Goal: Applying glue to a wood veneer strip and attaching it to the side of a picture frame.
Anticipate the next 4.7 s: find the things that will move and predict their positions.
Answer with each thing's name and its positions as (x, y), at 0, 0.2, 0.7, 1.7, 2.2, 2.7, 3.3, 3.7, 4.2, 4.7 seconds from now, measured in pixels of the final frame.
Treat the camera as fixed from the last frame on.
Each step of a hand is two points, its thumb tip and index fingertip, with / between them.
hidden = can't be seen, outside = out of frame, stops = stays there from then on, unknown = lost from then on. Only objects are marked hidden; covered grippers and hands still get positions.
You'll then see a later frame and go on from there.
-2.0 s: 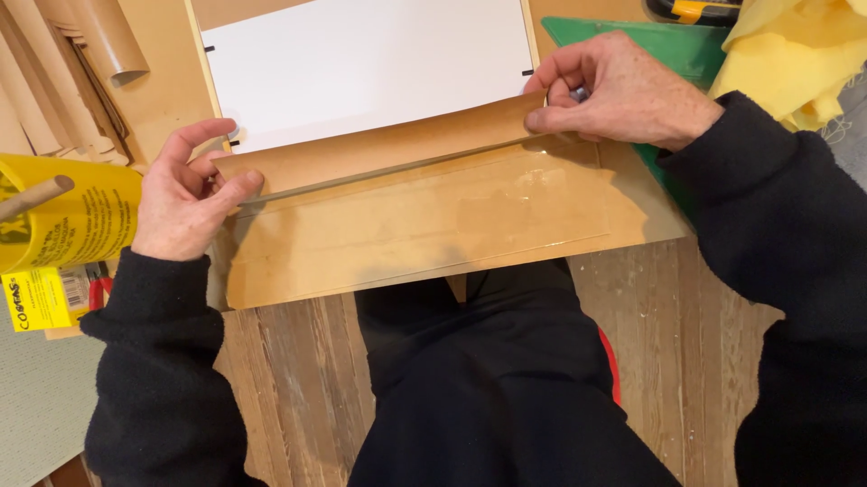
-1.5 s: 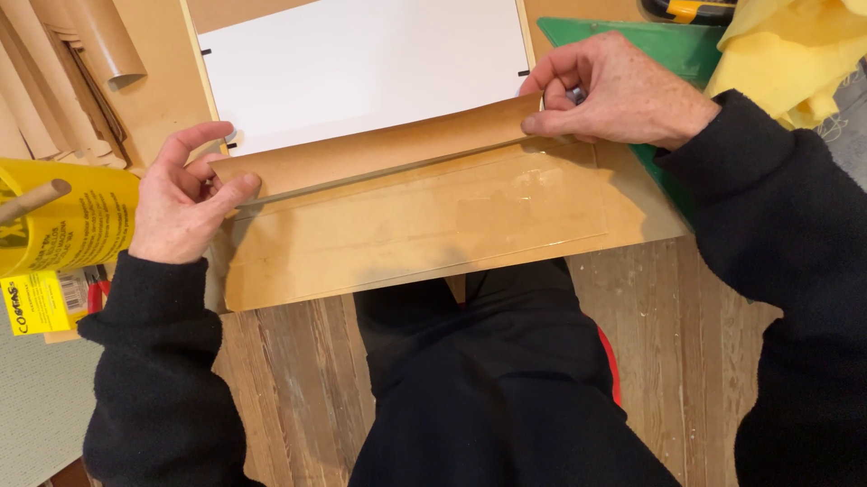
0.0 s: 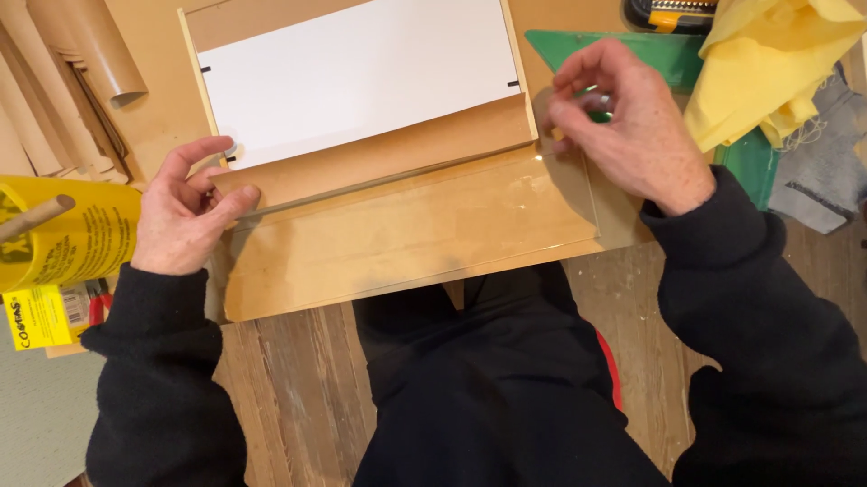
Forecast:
brown veneer strip: (379, 154) (379, 157) (372, 156) (386, 179) (385, 184) (391, 182) (388, 178) (375, 182) (372, 181) (275, 225)
left hand: (251, 198)/(227, 148) (251, 200)/(228, 148) (251, 200)/(227, 150) (277, 212)/(255, 164) (280, 218)/(257, 169) (285, 220)/(254, 171) (285, 220)/(245, 169) (278, 225)/(220, 181) (260, 242)/(253, 244) (284, 252)/(261, 247)
right hand: (547, 108)/(561, 86) (526, 133)/(546, 96) (535, 127)/(553, 95) (580, 127)/(599, 121) (588, 123)/(602, 122) (594, 121)/(617, 120) (600, 113)/(630, 126) (593, 113)/(623, 118) (588, 117)/(602, 120) (500, 166)/(510, 157)

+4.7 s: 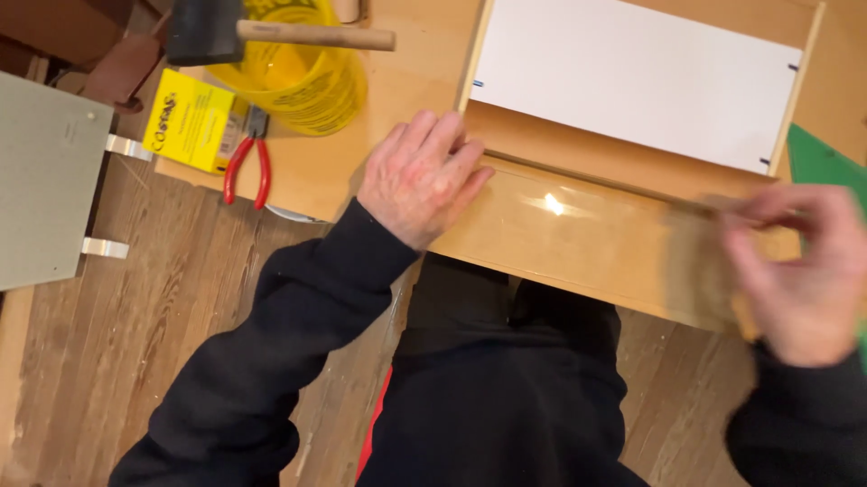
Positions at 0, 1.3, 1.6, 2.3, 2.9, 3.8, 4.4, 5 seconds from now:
brown veneer strip: (616, 157) (641, 159) (660, 166) (697, 167) (692, 180) stops
left hand: (484, 174)/(469, 155) (538, 217)/(543, 161) (539, 213)/(548, 163) (601, 233)/(603, 170) (478, 311)/(501, 288) outside/(670, 405) outside/(691, 342) outside/(604, 342)
right hand: (722, 222)/(752, 221) (554, 235)/(561, 189) (563, 241)/(570, 193) (667, 259)/(686, 221) (673, 387)/(659, 339) (750, 400)/(705, 317) outside/(712, 394) outside/(689, 330)

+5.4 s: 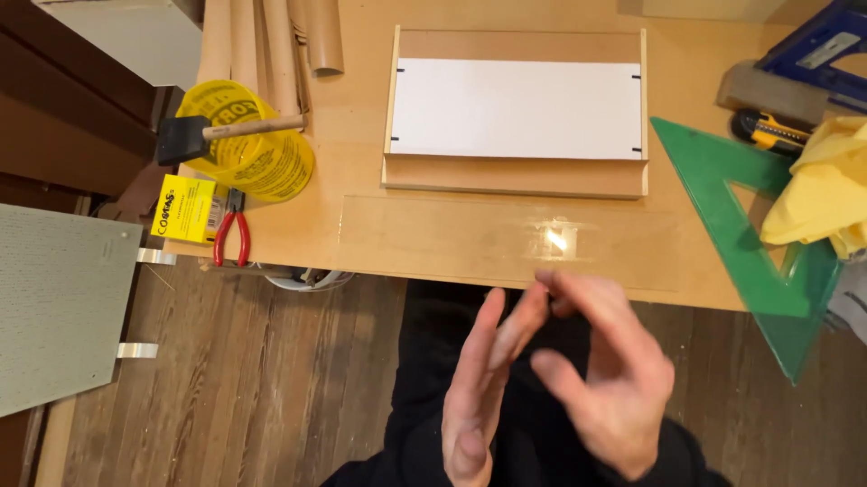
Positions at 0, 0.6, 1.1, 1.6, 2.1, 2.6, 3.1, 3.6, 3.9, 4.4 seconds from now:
brown veneer strip: (515, 176) (515, 176) (515, 176) (515, 176) (504, 161) (492, 167) (473, 168) (478, 164) (495, 165) (526, 171)
left hand: (464, 437)/(492, 291) (465, 425)/(503, 287) (527, 389)/(518, 333) (440, 251)/(440, 256) (392, 183)/(383, 180) (387, 188)/(378, 193) (373, 209)/(371, 189) (377, 212)/(373, 190) (385, 196)/(378, 189) (410, 183)/(402, 183)
right hand: (520, 352)/(551, 274) (554, 287)/(549, 276) (605, 274)/(587, 289) (645, 234)/(642, 240) (624, 190)/(629, 182) (561, 190)/(562, 185) (420, 188)/(422, 183) (395, 186)/(396, 181) (416, 183)/(411, 174) (588, 190)/(589, 183)

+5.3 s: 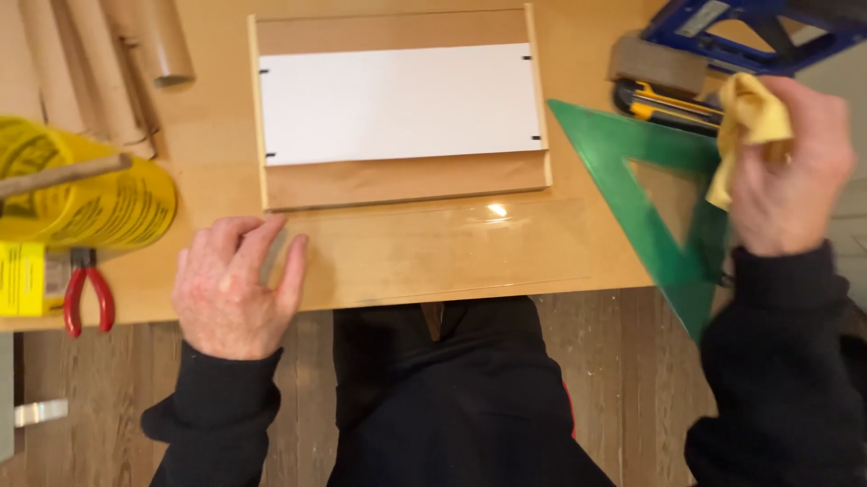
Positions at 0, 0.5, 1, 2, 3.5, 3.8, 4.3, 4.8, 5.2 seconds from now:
yellow cloth: (748, 124) (567, 204) (495, 209) (381, 214) (386, 224) (538, 214) (550, 173) (498, 174) (383, 161)
left hand: (294, 238)/(274, 220) (327, 264)/(277, 223) (325, 268)/(257, 231) (265, 261)/(218, 235) (276, 258)/(243, 219) (278, 262)/(245, 223) (346, 262)/(307, 213) (345, 270)/(294, 225) (326, 270)/(294, 231)
right hand: (750, 142)/(761, 101) (565, 215)/(518, 179) (454, 217)/(400, 193) (303, 226)/(243, 211) (342, 243)/(328, 204) (530, 214)/(492, 181) (531, 200)/(485, 177) (424, 197)/(374, 183) (284, 218)/(243, 212)

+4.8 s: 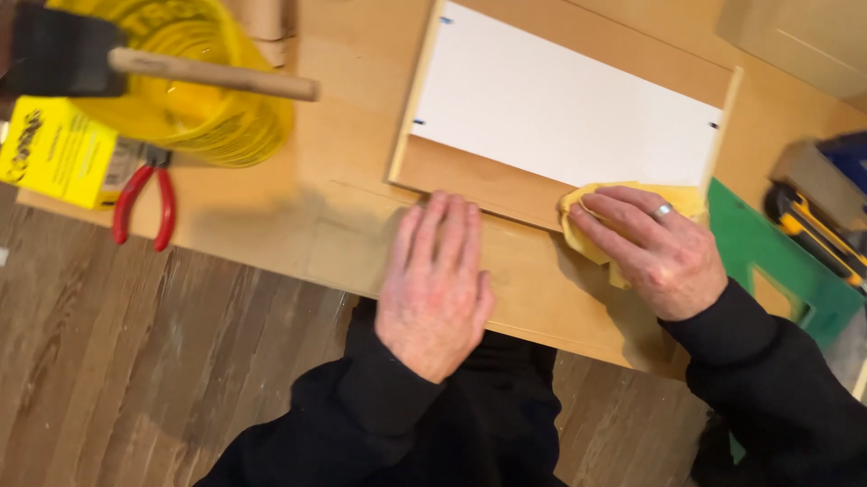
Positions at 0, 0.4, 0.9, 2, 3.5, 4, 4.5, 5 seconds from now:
yellow cloth: (616, 216) (442, 136) (434, 136) (436, 132) (770, 253) (841, 301) (692, 257) (670, 264)
left hand: (487, 272)/(463, 201) (470, 264)/(457, 206) (471, 264)/(454, 203) (481, 270)/(461, 205) (514, 268)/(510, 202) (514, 265)/(503, 200) (476, 239)/(453, 183) (445, 234)/(416, 181)
right hand: (614, 241)/(576, 202) (451, 186)/(414, 159) (438, 167)/(409, 146) (471, 119)/(421, 112) (758, 284)/(730, 247) (813, 287)/(793, 266) (688, 280)/(694, 240) (697, 276)/(663, 247)

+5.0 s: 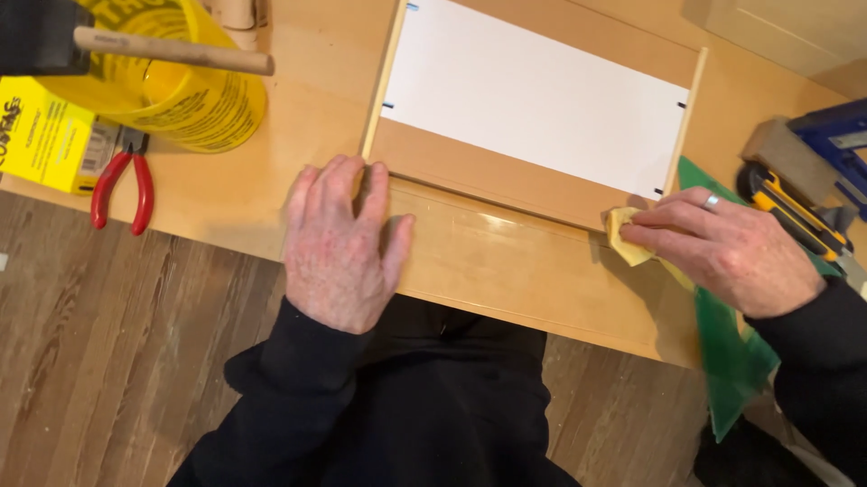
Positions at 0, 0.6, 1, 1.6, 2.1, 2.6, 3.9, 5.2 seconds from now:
wooden picture frame with white backing: (534, 97) (534, 97) (534, 97) (534, 97) (534, 97) (534, 97) (520, 70) (536, 27)
brown veneer strip: (512, 185) (512, 185) (512, 185) (512, 185) (512, 185) (512, 185) (506, 160) outside
yellow cloth: (631, 237) (266, 182) (269, 134) (260, 155) (277, 160) (370, 162) outside outside
left hand: (408, 220)/(374, 168) (396, 227)/(350, 187) (397, 228)/(355, 183) (407, 231)/(361, 184) (408, 231)/(363, 182) (419, 230)/(382, 178) (529, 226)/(527, 212) (481, 38)/outside
right hand: (661, 248)/(625, 222) (407, 181)/(374, 161) (394, 159)/(361, 132) (392, 154)/(367, 138) (397, 162)/(369, 139) (445, 184)/(404, 158) (617, 25)/outside (591, 90)/(652, 46)

